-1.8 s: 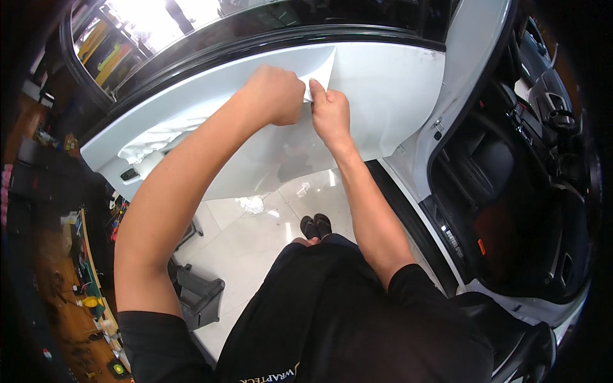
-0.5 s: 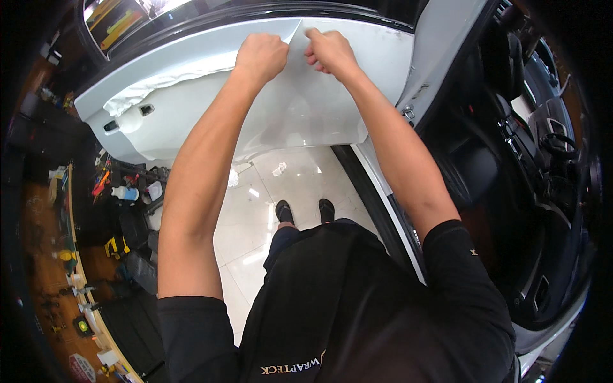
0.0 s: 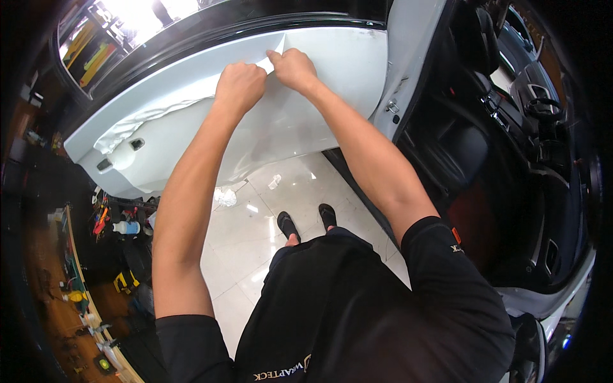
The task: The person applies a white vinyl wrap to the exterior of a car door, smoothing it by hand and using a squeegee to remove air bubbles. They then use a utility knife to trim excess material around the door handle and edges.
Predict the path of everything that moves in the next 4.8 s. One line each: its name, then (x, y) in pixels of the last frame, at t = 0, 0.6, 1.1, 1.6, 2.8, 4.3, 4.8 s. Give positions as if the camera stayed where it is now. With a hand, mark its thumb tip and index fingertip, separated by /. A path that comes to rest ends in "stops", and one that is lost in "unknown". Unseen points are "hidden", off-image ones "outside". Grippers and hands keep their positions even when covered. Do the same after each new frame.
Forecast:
white vinyl wrap sheet: (259, 110) (267, 113) (265, 112) (274, 115) (281, 108) (293, 114) (287, 112)
left hand: (260, 78)/(250, 84) (292, 63)/(258, 74) (298, 51)/(278, 54) (282, 64)/(276, 70) (340, 59)/(308, 62) (307, 78)/(303, 85) (317, 75)/(301, 71)
right hand: (269, 54)/(281, 69) (275, 67)/(275, 91) (270, 79)/(271, 90) (300, 60)/(301, 75) (301, 73)/(299, 92) (324, 49)/(326, 67) (335, 67)/(332, 88)

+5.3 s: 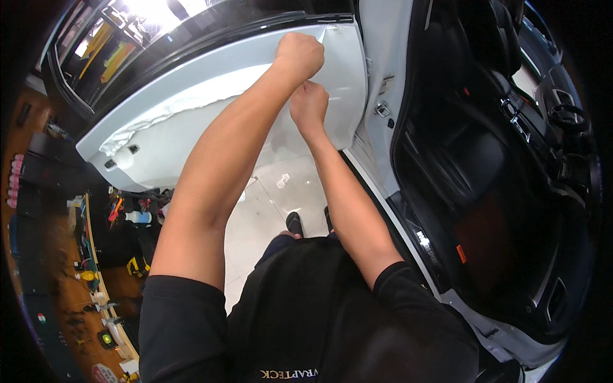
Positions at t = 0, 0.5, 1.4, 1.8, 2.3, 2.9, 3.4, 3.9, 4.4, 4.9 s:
white vinyl wrap sheet: (239, 124) (240, 120) (250, 112) (268, 111) (258, 122) (250, 115) (254, 113) (249, 109) (209, 132) (183, 142)
left hand: (313, 58)/(305, 59) (308, 72)/(304, 76) (300, 92)/(297, 92) (332, 82)/(293, 76) (334, 65)/(328, 68) (336, 83)/(331, 85) (323, 96)/(322, 97) (310, 107)/(310, 108) (345, 99)/(343, 94) (111, 152)/(120, 156)
right hand: (297, 77)/(295, 93) (333, 63)/(329, 76) (328, 69)/(327, 92) (328, 76)/(324, 99) (315, 84)/(313, 91) (351, 84)/(342, 91) (338, 68)/(336, 91) (337, 86)/(325, 108) (361, 83)/(349, 90) (352, 71)/(333, 83)

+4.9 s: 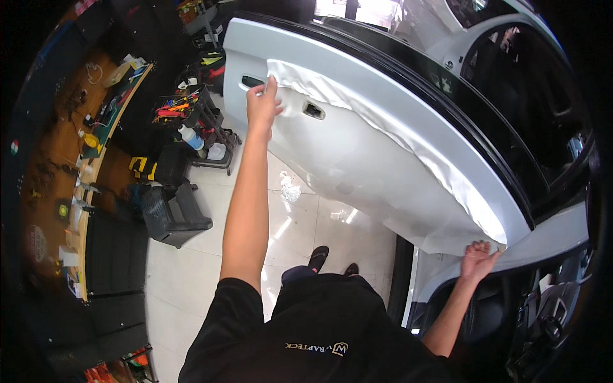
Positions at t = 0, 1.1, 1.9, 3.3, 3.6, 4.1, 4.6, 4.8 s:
white vinyl wrap sheet: (369, 168) (327, 129) (314, 115) (361, 152) (361, 152) (354, 148) (346, 148) (338, 147)
torn white vinyl scrap: hidden hidden (329, 173) hidden (297, 250) stops
left hand: (272, 77)/(270, 89) (284, 84)/(295, 74) (275, 137)/(286, 132) (288, 235)/(302, 212) (312, 129)/(324, 92) (339, 102)/(340, 95) (348, 110)/(364, 104) (345, 113)/(358, 111)
right hand: (500, 246)/(488, 242) (307, 99)/(293, 80) (296, 144)/(286, 134) (338, 176)/(362, 151) (360, 132)/(359, 115) (359, 115)/(361, 91) (360, 134)/(353, 110) (358, 141)/(350, 117)

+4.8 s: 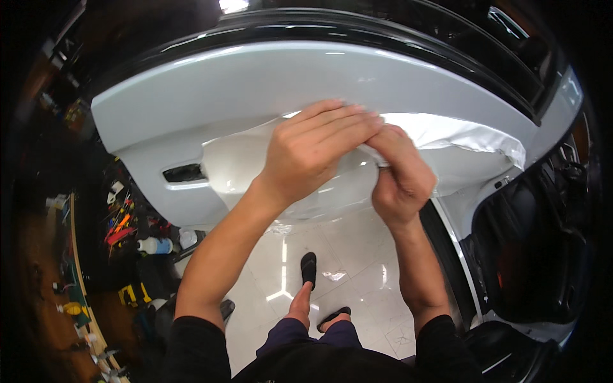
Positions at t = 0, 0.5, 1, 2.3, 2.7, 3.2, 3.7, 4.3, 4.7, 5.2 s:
white vinyl wrap sheet: (350, 175) (354, 171) (355, 164) (372, 173) (375, 175) (376, 174) (354, 183) (368, 181) (375, 189) (374, 189)
left hand: (351, 131)/(376, 120) (351, 156)/(373, 148) (354, 185)/(375, 174) (319, 143)/(326, 170) (323, 160)/(336, 181) (339, 157)/(348, 170) (341, 153)/(349, 166) (354, 162)/(357, 165) (283, 133)/(292, 159) (282, 136)/(288, 162)
right hand: (386, 159)/(370, 135) (387, 178)/(369, 158) (390, 202)/(371, 184) (394, 189)/(377, 182) (396, 190)/(378, 189) (307, 159)/(324, 132) (295, 136)/(317, 133) (307, 161)/(325, 158) (304, 166)/(322, 165) (302, 173)/(323, 170)

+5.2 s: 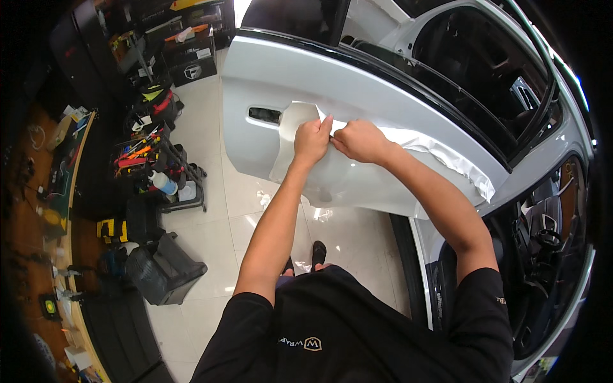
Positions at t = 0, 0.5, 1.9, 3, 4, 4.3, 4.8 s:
left hand: (331, 116)/(326, 135) (328, 125)/(324, 142) (341, 141)/(345, 145) (309, 119)/(311, 137) (312, 137)/(315, 151) (316, 139)/(321, 148) (323, 145)/(324, 151)
right hand: (335, 142)/(348, 146) (336, 145)/(352, 146) (336, 135)/(338, 135) (326, 142)/(328, 146) (315, 126)/(324, 127) (301, 128)/(307, 126) (316, 133)/(316, 133)

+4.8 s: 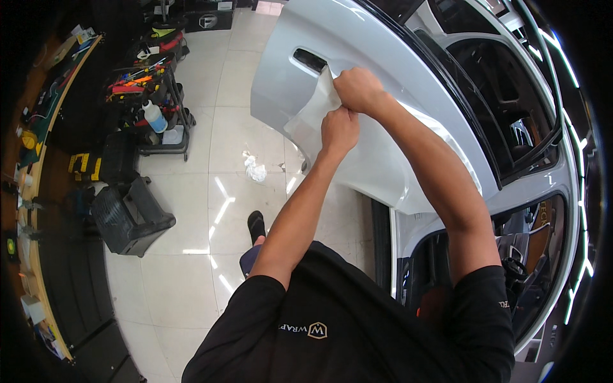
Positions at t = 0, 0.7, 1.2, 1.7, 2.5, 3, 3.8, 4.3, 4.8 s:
white vinyl wrap sheet: (374, 153) (374, 152) (370, 153) (392, 146) (392, 146) (390, 141) (398, 146) (389, 142) (373, 146)
small white vinyl scrap: hidden hidden (328, 83) (351, 176) (257, 222) hidden hidden hidden hidden
left hand: (353, 108)/(350, 116) (347, 116)/(346, 122) (333, 80)/(330, 101) (349, 168)/(347, 185) (285, 178)/(267, 178) (381, 86)/(377, 93) (415, 115)/(418, 112) (420, 111)/(413, 108) (415, 119)/(409, 111)
right hand: (352, 95)/(350, 95) (346, 108)/(350, 110) (342, 110)/(346, 114) (359, 188)/(362, 184) (324, 266)/(327, 273) (398, 166)/(420, 158) (425, 127)/(427, 120) (430, 121)/(433, 113) (428, 132)/(429, 123)

